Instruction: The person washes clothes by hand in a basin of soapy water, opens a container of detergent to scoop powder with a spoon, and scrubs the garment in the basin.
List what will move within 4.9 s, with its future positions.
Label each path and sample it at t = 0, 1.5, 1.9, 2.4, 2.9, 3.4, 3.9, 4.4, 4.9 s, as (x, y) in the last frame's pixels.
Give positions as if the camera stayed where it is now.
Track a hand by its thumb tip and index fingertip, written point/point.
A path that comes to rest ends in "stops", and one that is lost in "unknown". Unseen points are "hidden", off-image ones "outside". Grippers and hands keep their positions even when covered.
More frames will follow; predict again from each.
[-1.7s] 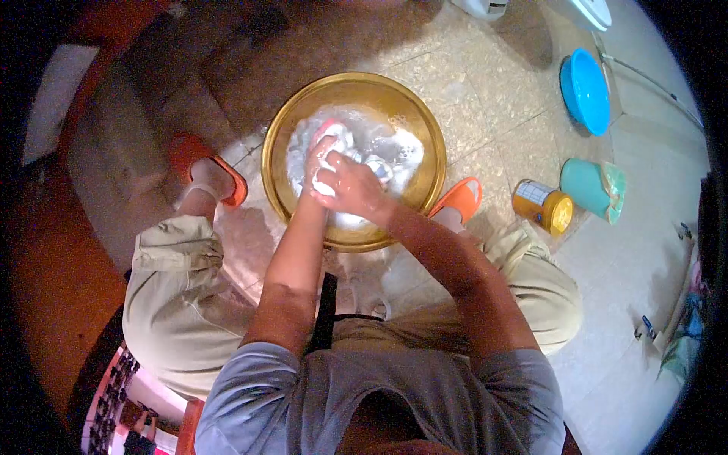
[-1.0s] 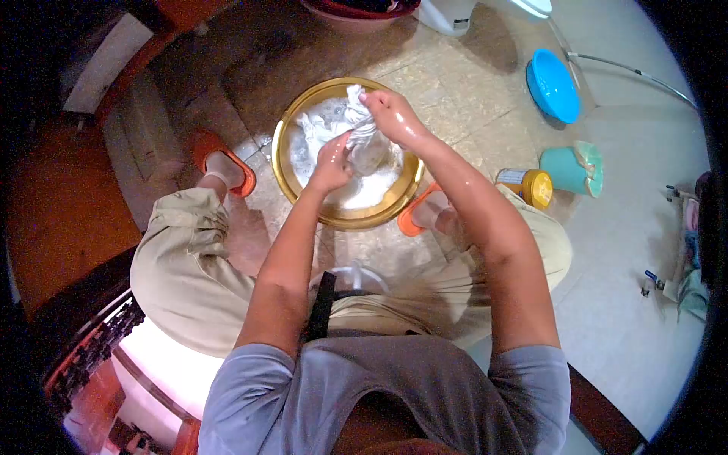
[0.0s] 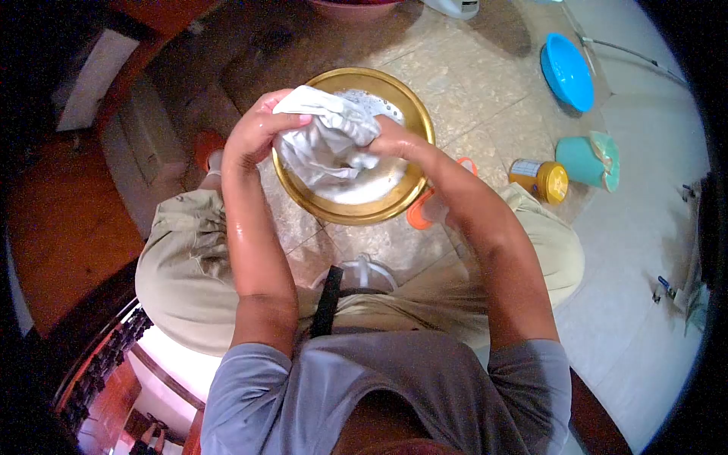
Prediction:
white printed garment: (326, 134) (346, 139) (338, 148) (350, 143) (340, 149) (359, 150) (356, 165) (340, 139) (350, 136)
left hand: (309, 119)/(319, 103) (332, 137)/(319, 122) (323, 123)/(330, 123) (333, 127)/(333, 121) (327, 116)/(337, 121) (345, 126)/(339, 111) (341, 157)/(336, 141) (320, 131)/(340, 128) (334, 130)/(319, 116)
right hand: (357, 154)/(353, 131) (363, 141)/(360, 113) (347, 139)/(346, 131) (360, 131)/(362, 115) (349, 136)/(345, 129) (367, 125)/(374, 126) (360, 160)/(361, 136) (334, 181)/(326, 163) (368, 135)/(368, 108)

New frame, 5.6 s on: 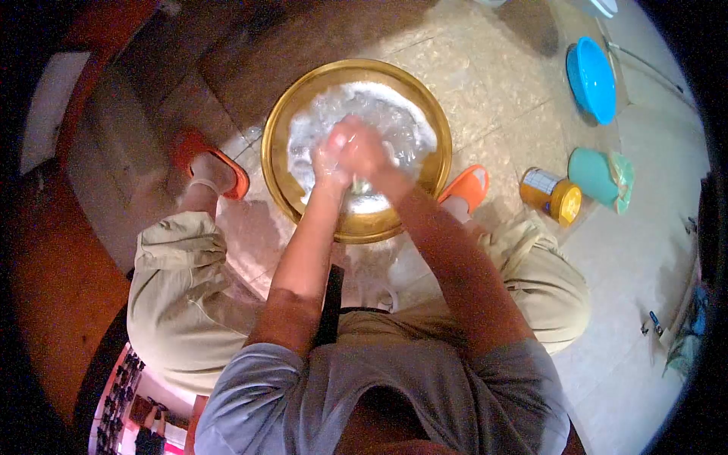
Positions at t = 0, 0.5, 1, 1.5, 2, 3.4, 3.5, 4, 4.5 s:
white printed garment: (364, 173) (362, 161) (359, 164) (360, 164) (356, 160) (354, 128) (363, 137) (376, 169) (284, 195)
round gold basin: (357, 151) (357, 151) (357, 151) (357, 151) (357, 151) (357, 151) (357, 151) (368, 139) (354, 122)
left hand: (336, 134)/(343, 124) (347, 124)/(334, 111) (345, 131)/(353, 126) (341, 121)/(330, 109) (340, 132)/(342, 126) (318, 101)/(333, 101) (337, 115)/(350, 116) (289, 149)/(279, 140) (267, 106)/(256, 96)
right hand: (337, 147)/(340, 140) (373, 139)/(382, 123) (352, 134)/(357, 127) (362, 133)/(368, 117) (349, 136)/(354, 127) (387, 88)/(373, 102) (397, 98)/(370, 115) (380, 137)/(364, 126) (331, 187)/(296, 158)

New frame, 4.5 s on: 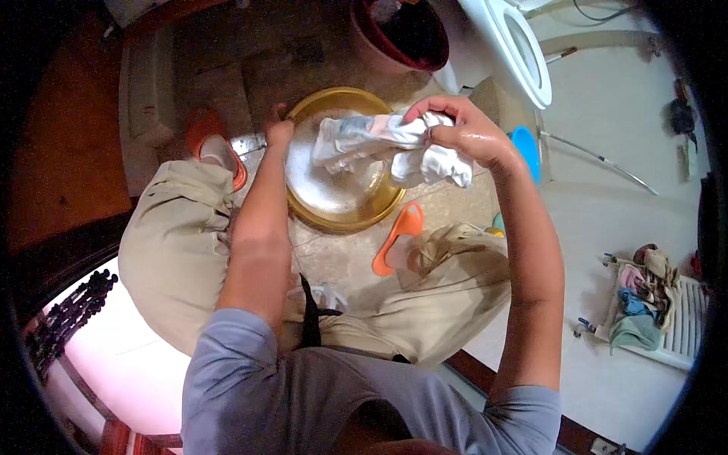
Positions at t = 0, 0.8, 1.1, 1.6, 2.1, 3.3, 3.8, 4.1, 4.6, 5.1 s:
white printed garment: (392, 142) (367, 146) (369, 135) (385, 137) (351, 145) (347, 163) (351, 155) (352, 157) (351, 145) (350, 153)
left hand: (292, 121)/(285, 110) (288, 140)/(279, 123) (293, 129)/(285, 114) (354, 145)/(359, 133) (343, 142)/(338, 117) (335, 148)/(327, 138) (346, 137)/(343, 132) (342, 150)/(338, 132) (327, 129)/(340, 130) (343, 143)/(339, 134)
right hand: (431, 139)/(410, 125) (403, 147)/(385, 145) (396, 142)/(387, 138) (417, 130)/(414, 125) (364, 158)/(365, 134) (356, 163)/(357, 146) (354, 147)/(353, 137) (365, 157)/(367, 140) (342, 166)/(340, 155) (361, 166)/(365, 141)

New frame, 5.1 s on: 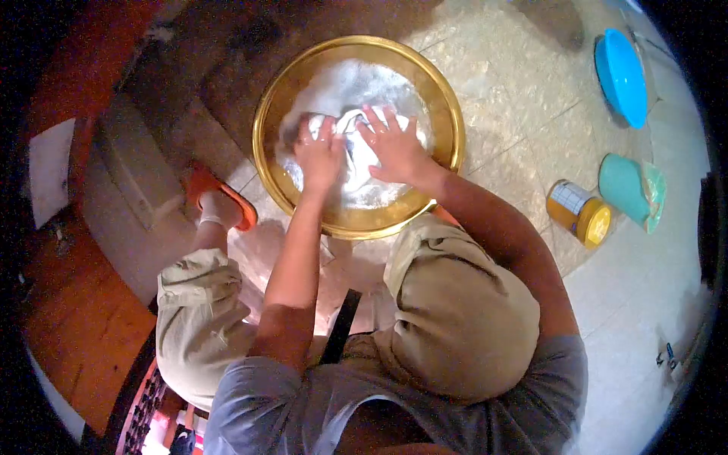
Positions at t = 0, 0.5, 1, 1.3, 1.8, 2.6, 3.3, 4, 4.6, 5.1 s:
white printed garment: (354, 146) (345, 130) (357, 150) (354, 149) (358, 153) (365, 134) (351, 125) (352, 158) (358, 138) (360, 146)
left hand: (339, 137)/(331, 125) (318, 109)/(338, 104) (340, 139)/(331, 123) (324, 114)/(333, 115) (335, 134)/(335, 127) (377, 131)/(344, 100) (304, 117)/(307, 108) (345, 139)/(340, 130) (315, 126)/(296, 107) (328, 128)/(316, 118)
right hand: (375, 158)/(368, 122) (337, 183)/(324, 170) (377, 152)/(360, 118) (362, 128)/(364, 115) (356, 129)/(360, 125) (365, 104)/(357, 105) (384, 113)/(375, 92) (370, 174)/(358, 133) (387, 151)/(389, 126) (378, 119)/(379, 99)

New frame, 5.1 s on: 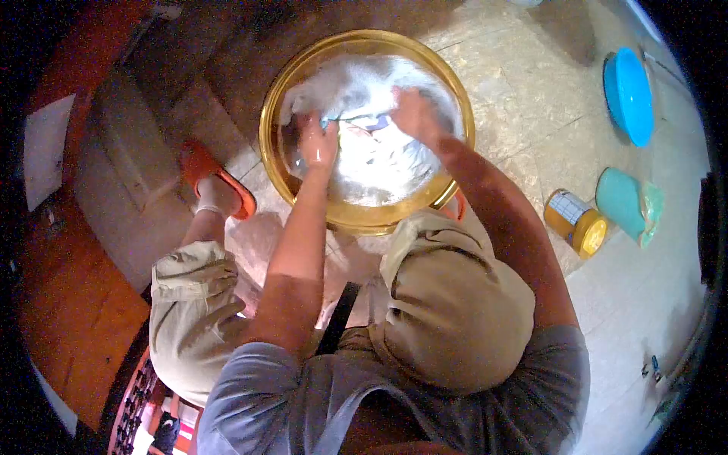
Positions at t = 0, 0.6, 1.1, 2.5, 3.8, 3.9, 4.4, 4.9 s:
left hand: (334, 121)/(322, 110) (322, 127)/(308, 112) (333, 98)/(340, 93) (348, 127)/(352, 116) (339, 116)/(325, 103) (337, 107)/(331, 102) (338, 125)/(341, 122) (331, 107)/(334, 100)
right hand: (388, 115)/(389, 95) (377, 116)/(370, 97) (369, 125)/(368, 115) (370, 119)/(372, 109) (385, 124)/(373, 109) (378, 116)/(371, 106) (366, 118)/(367, 108) (370, 110)/(364, 104)

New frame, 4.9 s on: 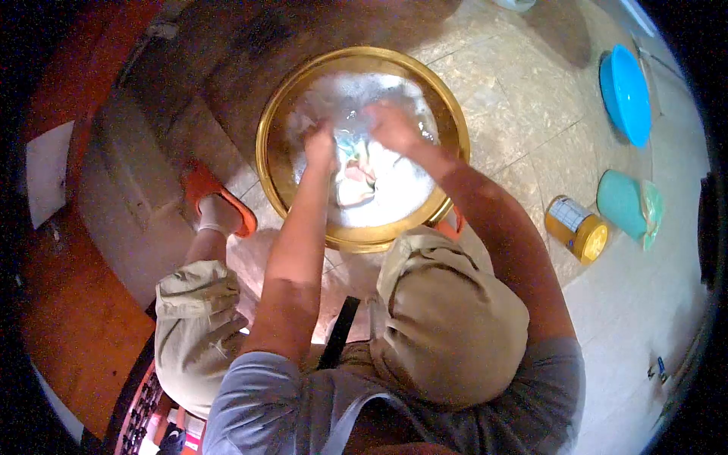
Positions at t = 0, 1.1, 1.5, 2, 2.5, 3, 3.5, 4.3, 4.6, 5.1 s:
white printed garment: (357, 165) (363, 153) (358, 159) (362, 156) (361, 152) (381, 181) (404, 179) stops
yellow detergent can: (571, 225) (571, 225) (571, 225) (571, 225) (571, 225) (571, 225) (571, 225) (551, 218) (536, 223) (552, 242)
round yellow lid: (594, 241) (594, 241) (594, 241) (594, 241) (594, 241) (594, 241) (594, 241) (574, 230) (550, 235) (585, 228)
left hand: (328, 125)/(331, 117) (338, 131)/(352, 126) (321, 130)/(317, 124) (346, 125)/(358, 127) (315, 123)/(311, 118) (390, 198)/(378, 160) (359, 169)/(354, 152) (351, 172)/(357, 147) (328, 157)/(337, 135) (403, 156)/(417, 137)
right hand: (365, 127)/(360, 121) (330, 194)/(327, 182) (381, 138)/(377, 121) (338, 194)/(332, 184) (384, 130)/(379, 109) (389, 186)/(379, 166) (443, 180)/(440, 161) (557, 229)/(587, 215) (524, 252)/(564, 211) (575, 234)/(574, 210)

